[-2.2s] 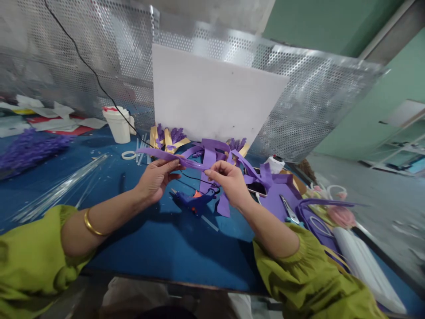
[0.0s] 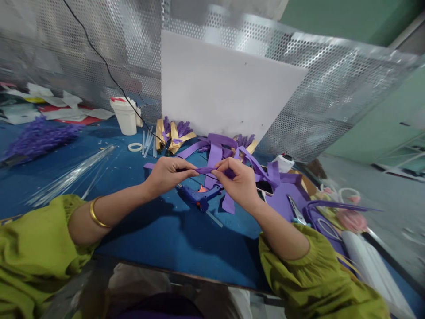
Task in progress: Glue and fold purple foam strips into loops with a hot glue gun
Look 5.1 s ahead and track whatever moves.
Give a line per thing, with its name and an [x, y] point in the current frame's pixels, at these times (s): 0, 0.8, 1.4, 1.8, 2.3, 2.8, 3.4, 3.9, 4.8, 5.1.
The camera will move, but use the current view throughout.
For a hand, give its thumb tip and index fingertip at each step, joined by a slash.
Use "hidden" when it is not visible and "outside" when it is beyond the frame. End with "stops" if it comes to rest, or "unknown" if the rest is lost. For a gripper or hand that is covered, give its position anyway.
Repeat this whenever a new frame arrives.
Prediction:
purple foam strip: [202, 171] [201, 177] [200, 176] [201, 179] [201, 178] [201, 177] [202, 172] [200, 169] [204, 164] [208, 163]
left hand: [199, 173]/[199, 172] [202, 180]/[202, 179] [202, 181]/[203, 178] [202, 181]/[200, 182] [202, 181]/[201, 181] [200, 178]/[200, 181] [198, 174]/[196, 177] [197, 172]/[195, 175] [196, 171]/[192, 174] [195, 171]/[190, 174]
right hand: [214, 170]/[219, 175] [207, 175]/[214, 183] [206, 177]/[212, 182] [206, 177]/[212, 184] [205, 178]/[210, 184] [205, 177]/[209, 182] [213, 169]/[218, 175] [221, 164]/[226, 169] [234, 156]/[238, 160] [240, 154]/[243, 158]

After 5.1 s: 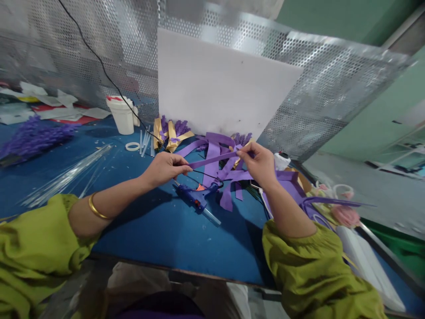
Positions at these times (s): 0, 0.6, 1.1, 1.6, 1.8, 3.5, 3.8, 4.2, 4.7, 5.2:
purple foam strip: [206, 161] [202, 154] [187, 142] [185, 171] [186, 178] [185, 172] [186, 172] [185, 173] [182, 170] [179, 168]
blue hot glue gun: [195, 198] [195, 198] [195, 198] [195, 198] [195, 198] [243, 162] [234, 168] [236, 170] [228, 188] [213, 199]
left hand: [193, 169]/[188, 173] [178, 160]/[174, 162] [149, 127]/[148, 129] [181, 168]/[181, 175] [199, 184]/[193, 189] [179, 165]/[178, 163] [181, 167]/[179, 165] [186, 171]/[187, 170] stops
right hand: [238, 152]/[241, 156] [248, 149]/[251, 154] [230, 166]/[234, 169] [207, 188]/[208, 192] [202, 193]/[204, 197] [228, 173]/[226, 170] [228, 175]/[220, 177] [216, 185]/[220, 178] [214, 195]/[221, 190] [201, 204]/[214, 202]

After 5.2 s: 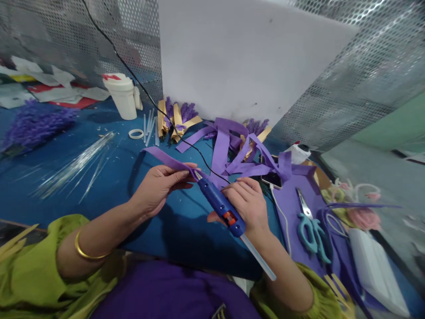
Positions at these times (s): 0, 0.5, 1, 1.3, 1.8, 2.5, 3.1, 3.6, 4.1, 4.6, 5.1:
purple foam strip: [185, 167] [184, 169] [185, 168] [184, 167] [182, 166] [181, 163] [177, 161] [175, 159] [172, 156] [170, 156] [161, 148]
blue hot glue gun: [220, 204] [219, 206] [219, 206] [219, 206] [220, 206] [223, 207] [224, 206] [225, 206] [225, 206] [229, 195] [226, 196]
left hand: [193, 170]/[196, 167] [195, 173]/[198, 170] [194, 173]/[196, 169] [193, 173]/[194, 169] [191, 170]/[192, 167] [187, 167]/[188, 163] [184, 163]/[184, 158] [180, 159]/[179, 155] [174, 158]/[175, 152] [173, 156]/[174, 151] [165, 150]/[165, 146]
right hand: [207, 205]/[221, 204] [207, 204]/[221, 205] [214, 199]/[224, 208] [214, 200]/[226, 209] [215, 201]/[227, 209] [214, 202]/[229, 210] [216, 201]/[229, 209] [216, 199]/[230, 209] [219, 197]/[232, 208] [218, 197]/[230, 197] unknown

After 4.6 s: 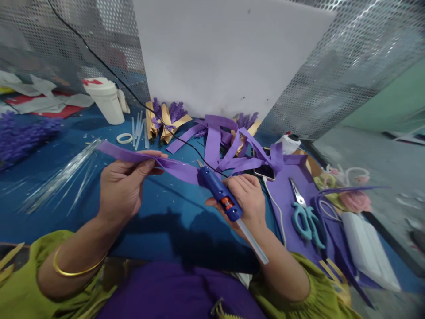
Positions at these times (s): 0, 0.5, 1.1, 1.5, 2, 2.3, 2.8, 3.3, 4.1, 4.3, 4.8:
purple foam strip: [153, 159] [145, 151] [137, 148] [149, 152] [158, 152] [172, 144] [184, 157] [186, 170] [193, 178] stops
blue hot glue gun: [219, 191] [216, 193] [213, 194] [195, 206] [200, 202] stops
left hand: [156, 158]/[158, 153] [150, 152]/[150, 148] [142, 149]/[143, 144] [149, 152]/[149, 146] [161, 155]/[160, 149] [174, 146]/[172, 143] [186, 168]/[183, 156] [187, 172]/[191, 174] [194, 181]/[194, 184] [196, 185]/[196, 185] [197, 185]/[198, 182]

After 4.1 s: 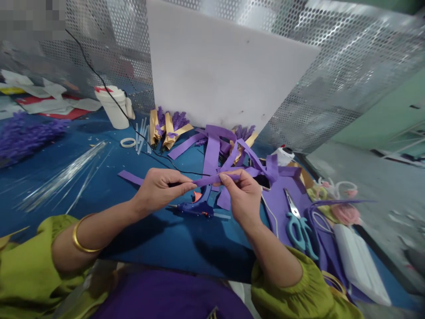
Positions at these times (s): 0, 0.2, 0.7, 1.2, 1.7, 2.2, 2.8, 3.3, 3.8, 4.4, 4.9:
purple foam strip: [194, 183] [195, 183] [195, 183] [192, 187] [193, 190] [196, 189] [197, 189] [192, 188] [195, 186] [190, 170] [188, 174]
left hand: [195, 186]/[195, 189] [196, 189]/[196, 190] [197, 189]/[198, 187] [199, 195]/[201, 191] [201, 198]/[204, 194] [201, 195]/[202, 194] [199, 192]/[200, 194] [199, 192]/[200, 190] [195, 188]/[197, 193] [176, 172]/[171, 176] [189, 167]/[185, 180]
right hand: [220, 173]/[222, 176] [220, 173]/[223, 177] [220, 177]/[224, 180] [217, 186]/[220, 190] [211, 190]/[213, 194] [209, 191]/[210, 195] [207, 193]/[208, 195] [212, 191]/[213, 194] [225, 177]/[227, 181] [249, 165]/[252, 169] [216, 177]/[215, 176]

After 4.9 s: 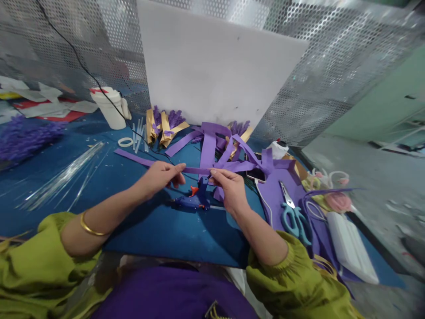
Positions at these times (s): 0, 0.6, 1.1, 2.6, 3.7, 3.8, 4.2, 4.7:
purple foam strip: [185, 169] [161, 152] [158, 151] [156, 162] stops
blue hot glue gun: [195, 201] [195, 201] [193, 201] [212, 178] [208, 179] [208, 179] [208, 179] [210, 177]
left hand: [185, 162]/[182, 175] [181, 162]/[180, 163] [178, 159]/[176, 158] [183, 162]/[181, 160] [183, 163]/[180, 162] [183, 163]/[179, 162] [183, 162]/[178, 162] [181, 160]/[176, 159]
right hand: [211, 171]/[210, 170] [205, 185]/[198, 167] [200, 194]/[188, 191] [202, 188]/[208, 185] [199, 188]/[211, 191] [199, 187]/[211, 191] [199, 187]/[213, 192] [201, 185]/[214, 191]

